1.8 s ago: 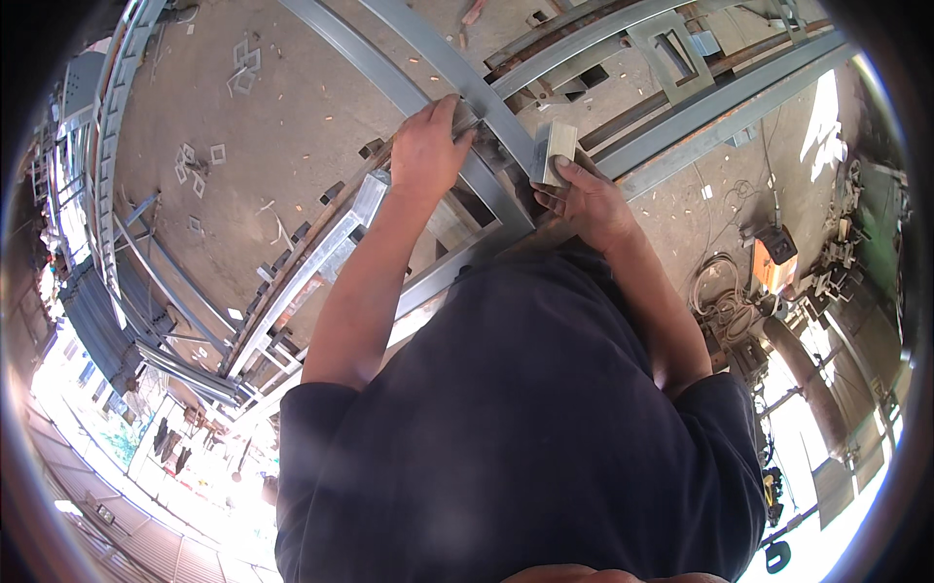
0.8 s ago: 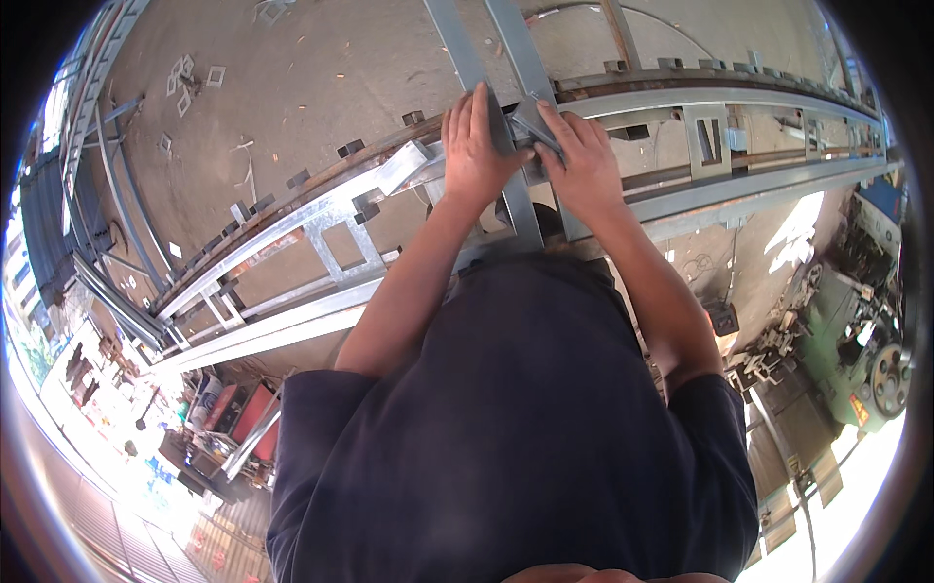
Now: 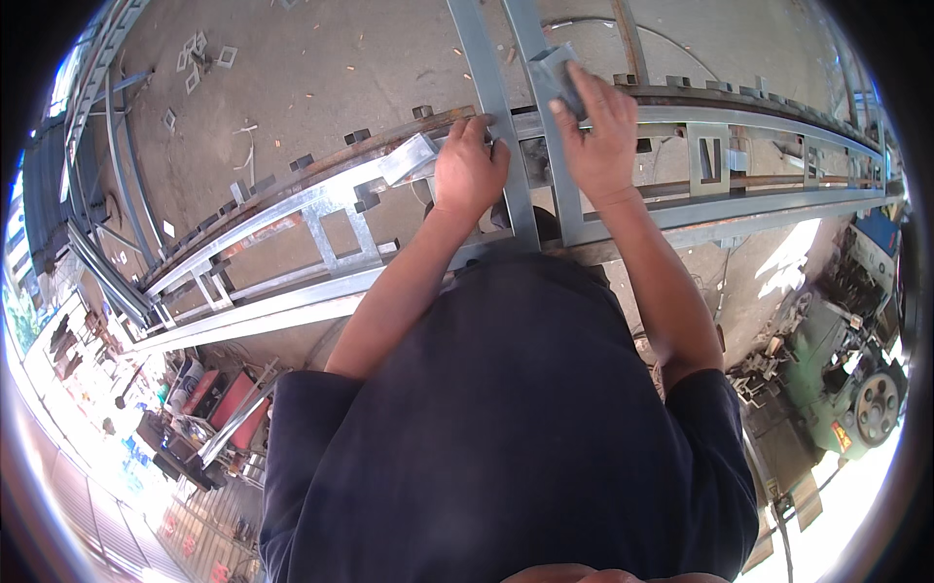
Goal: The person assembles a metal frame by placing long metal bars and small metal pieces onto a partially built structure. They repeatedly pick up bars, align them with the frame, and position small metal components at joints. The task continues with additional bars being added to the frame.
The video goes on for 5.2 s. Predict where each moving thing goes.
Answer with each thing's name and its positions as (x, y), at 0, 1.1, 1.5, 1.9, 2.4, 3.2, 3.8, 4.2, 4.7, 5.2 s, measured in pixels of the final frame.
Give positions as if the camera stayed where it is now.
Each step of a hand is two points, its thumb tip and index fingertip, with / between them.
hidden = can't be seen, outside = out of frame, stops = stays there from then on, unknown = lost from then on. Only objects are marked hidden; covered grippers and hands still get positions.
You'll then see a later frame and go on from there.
short square metal tube: (559, 83) (537, 121) (534, 134) (522, 205) (685, 288) (811, 343) (851, 289) (881, 249) hidden (872, 152)
short square metal tube: (409, 157) (425, 159) (410, 166) (418, 233) (647, 293) (810, 319) (857, 273) (870, 242) (873, 211) (874, 230)
left hand: (500, 143)/(491, 121) (469, 156)/(452, 122) (429, 181)/(400, 158) (448, 269)/(445, 212) (656, 338)/(660, 272) (813, 325)/(806, 321) (854, 284)/(854, 271) (871, 253)/(868, 240) (876, 219)/(871, 212) (878, 231)/(874, 231)
right hand: (553, 109)/(564, 67) (540, 133)/(534, 95) (530, 157)/(550, 107) (513, 237)/(522, 179) (686, 302)/(687, 276) (812, 347)/(812, 334) (856, 297)/(849, 287) (884, 257)/(880, 249) unknown

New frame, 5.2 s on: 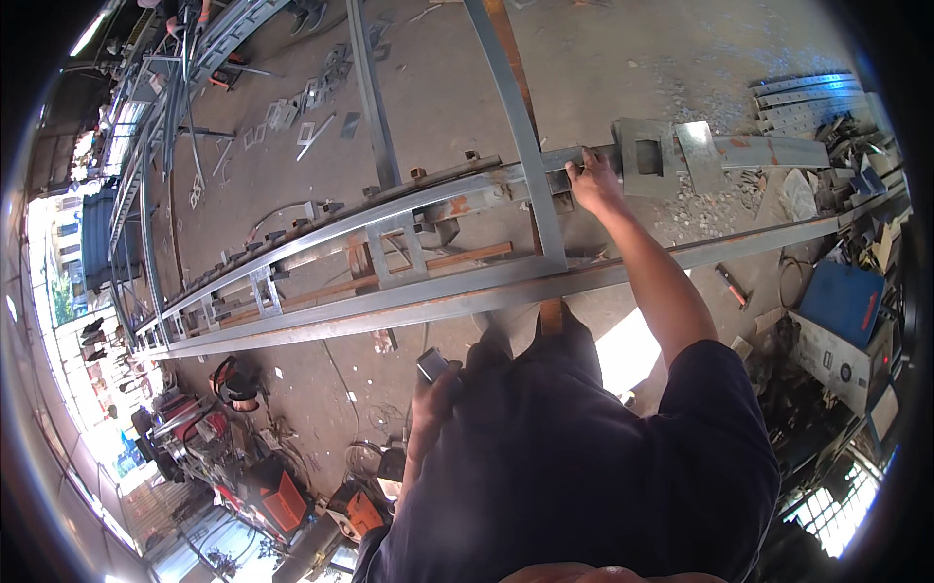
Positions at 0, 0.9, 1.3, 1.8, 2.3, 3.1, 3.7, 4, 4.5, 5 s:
short square metal tube: (433, 366) (373, 408) (311, 455) (267, 450) (216, 426) (178, 397) (152, 374) (148, 381) (152, 397) (142, 387)
left hand: (452, 367)/(453, 368) (396, 413)/(363, 395) (314, 474)/(308, 445) (271, 464)/(268, 455) (221, 433)/(224, 426) (175, 401)/(180, 398) (150, 378)/(155, 374) (146, 386)/(151, 383) (152, 401)/(156, 401) (144, 391)/(142, 390)
right hand: (567, 164)/(585, 148) (387, 429)/(369, 387) (315, 461)/(304, 439) (263, 444)/(264, 434) (212, 432)/(211, 423) (179, 398)/(180, 391) (152, 372)/(150, 367) (147, 378)/(149, 376) (149, 393)/(151, 393) (142, 387)/(143, 385)

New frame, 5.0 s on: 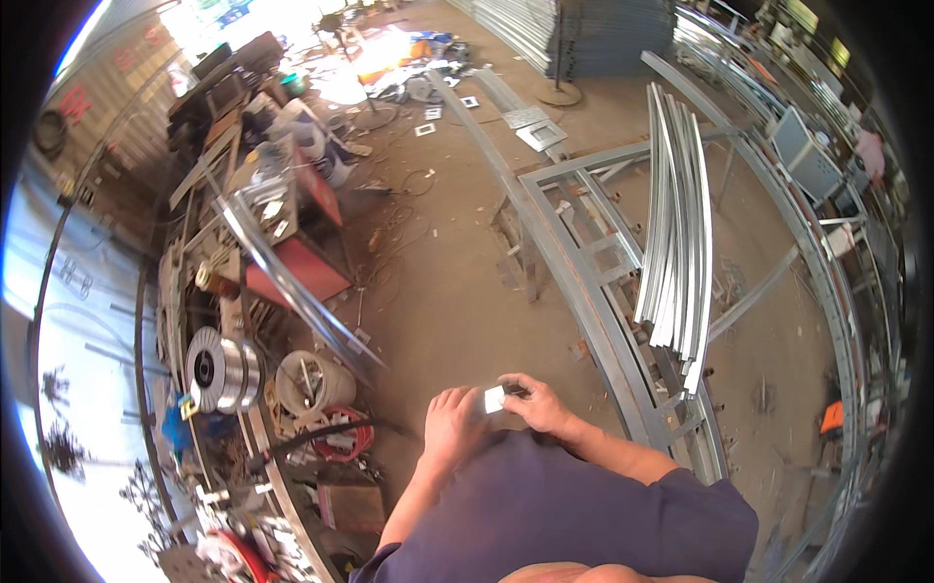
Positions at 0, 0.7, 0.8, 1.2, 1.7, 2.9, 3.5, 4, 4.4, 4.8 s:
short square metal tube: (496, 398) (538, 146) (558, 144) (560, 153) hidden hidden hidden hidden hidden hidden
bundle of long metal bars: (698, 233) (698, 233) (698, 233) (698, 233) (698, 233) (703, 251) (719, 258) (733, 438) (743, 497) (763, 501)
left hand: (482, 417)/(478, 392) (527, 150)/(534, 135) (545, 146)/(554, 134) (556, 165)/(573, 165) (555, 158)/(579, 154) (688, 261)/(681, 262) (722, 288)/(722, 290) (727, 463)/(723, 455) (733, 529)/(732, 519) (739, 542)/(739, 533)
right hand: (501, 399)/(499, 382) (546, 273)/(554, 273) (555, 276)/(564, 277) (549, 273)/(558, 286) (605, 274)/(616, 286) (700, 291)/(699, 291) (669, 384)/(686, 388) (650, 542)/(648, 546) outside outside

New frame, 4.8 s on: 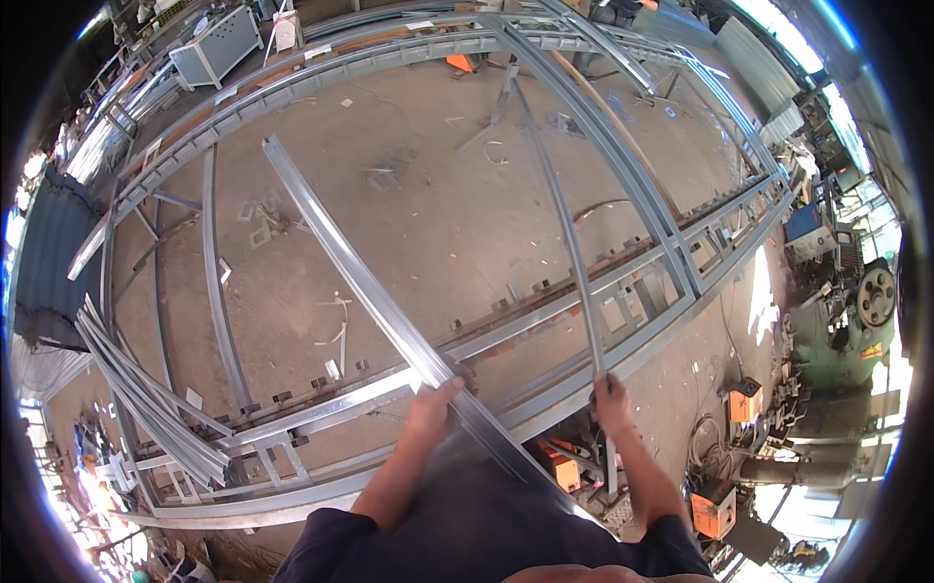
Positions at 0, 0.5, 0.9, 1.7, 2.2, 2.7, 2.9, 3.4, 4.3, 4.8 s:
bundle of long metal bars: (401, 335) (411, 323) (451, 318) (490, 314) (474, 266) (444, 285) (440, 292) (439, 283) (428, 265) (447, 300)
long metal bar: (563, 219) (574, 149) (576, 153) (561, 140) stops
long metal bar: hidden hidden hidden hidden (519, 197) (546, 158) (540, 160) (537, 147) stops
long metal bar: hidden hidden hidden hidden hidden hidden hidden hidden (509, 171) (526, 194)
left hand: (460, 383)/(455, 365) (497, 339)/(473, 324) (530, 318)/(504, 314) (533, 289)/(507, 294) (536, 277)/(526, 278) (520, 293)/(509, 299) (516, 301)/(508, 307) (512, 286)/(493, 291) (515, 282)/(506, 287) (498, 287)/(485, 291)
right hand: (597, 376)/(594, 388) (581, 185)/(581, 197) (579, 186)/(581, 193) (584, 223)/(584, 210) (590, 285)/(591, 282) (537, 161)/(543, 165) (532, 164)/(538, 164) (535, 230)/(532, 220) (505, 170)/(511, 166) (506, 171)/(516, 163)

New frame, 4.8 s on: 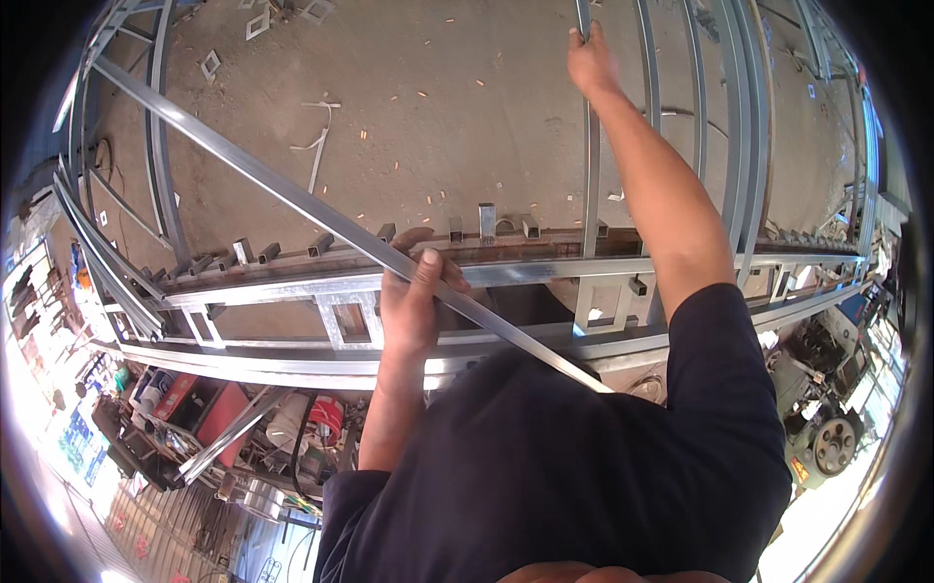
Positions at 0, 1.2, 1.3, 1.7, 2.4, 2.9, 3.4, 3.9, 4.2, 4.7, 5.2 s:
long metal bar: (590, 73) (542, 20) stops
long metal bar: hidden (415, 28) (437, 23) (452, 15) stops
bundle of long metal bars: (105, 259) (105, 259) (105, 259) (105, 259) (105, 259) (119, 269) (107, 277) (114, 275) (125, 257) (118, 248) (118, 244)
long metal bar: hidden hidden hidden hidden hidden hidden hidden hidden (184, 141) (385, 31) (446, 21)
left hand: (433, 251)/(427, 231) (323, 341)/(335, 307) (319, 342)/(332, 309) (321, 333)/(331, 304) (163, 329)/(171, 315) (156, 351)/(162, 338) (112, 289)/(130, 269) (140, 279)/(151, 250) (171, 274)/(177, 251) (164, 269)/(167, 241) (160, 268)/(164, 243)
right hand: (570, 32)/(593, 27) (484, 83)/(506, 72) (493, 85)/(516, 73) (534, 93)/(556, 81) (160, 276)/(155, 220) (137, 285)/(136, 249) (137, 293)/(136, 269) (218, 349)/(243, 322) (287, 293)/(317, 272) (396, 123)/(422, 113) (462, 126)/(490, 106)

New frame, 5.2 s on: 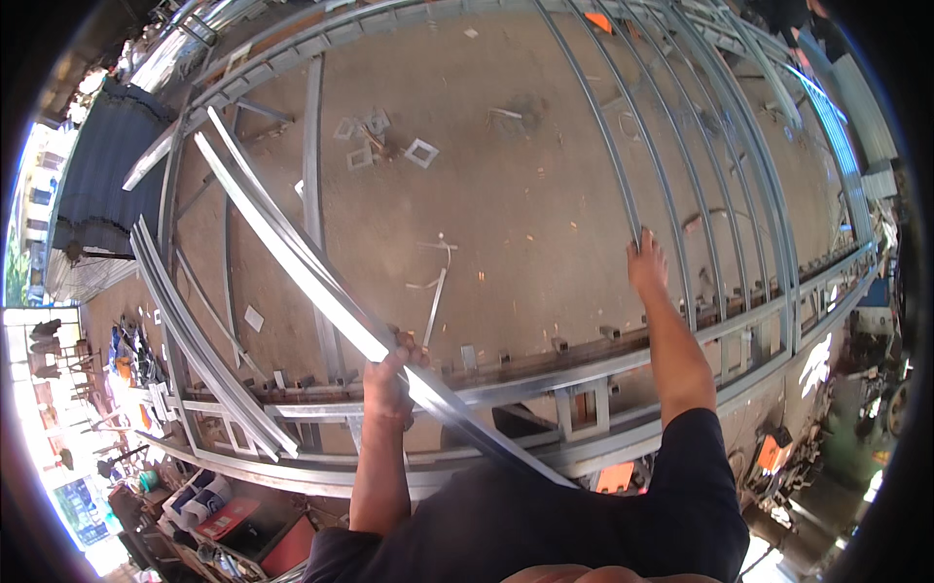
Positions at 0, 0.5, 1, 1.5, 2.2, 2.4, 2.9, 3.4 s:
bundle of long metal bars: (347, 313) (361, 305) (335, 323) (318, 324) (326, 319) (339, 341) (367, 322) (378, 297)
long metal bar: hidden hidden (527, 224) (523, 216) (528, 184) (534, 231) (569, 232) (550, 219)
left hand: (401, 355)/(392, 332) (427, 339)/(416, 325) (400, 355)/(384, 343) (383, 353)/(369, 343) (384, 352)/(371, 342) (375, 350)/(362, 341) (395, 335)/(384, 324) (415, 312)/(404, 297)
right hand: (627, 244)/(641, 227) (498, 431)/(506, 415) (538, 253)/(542, 262) (545, 257)/(544, 272) (533, 219)/(547, 218) (531, 212)/(548, 211) (562, 211)/(579, 205) (490, 374)/(497, 367)

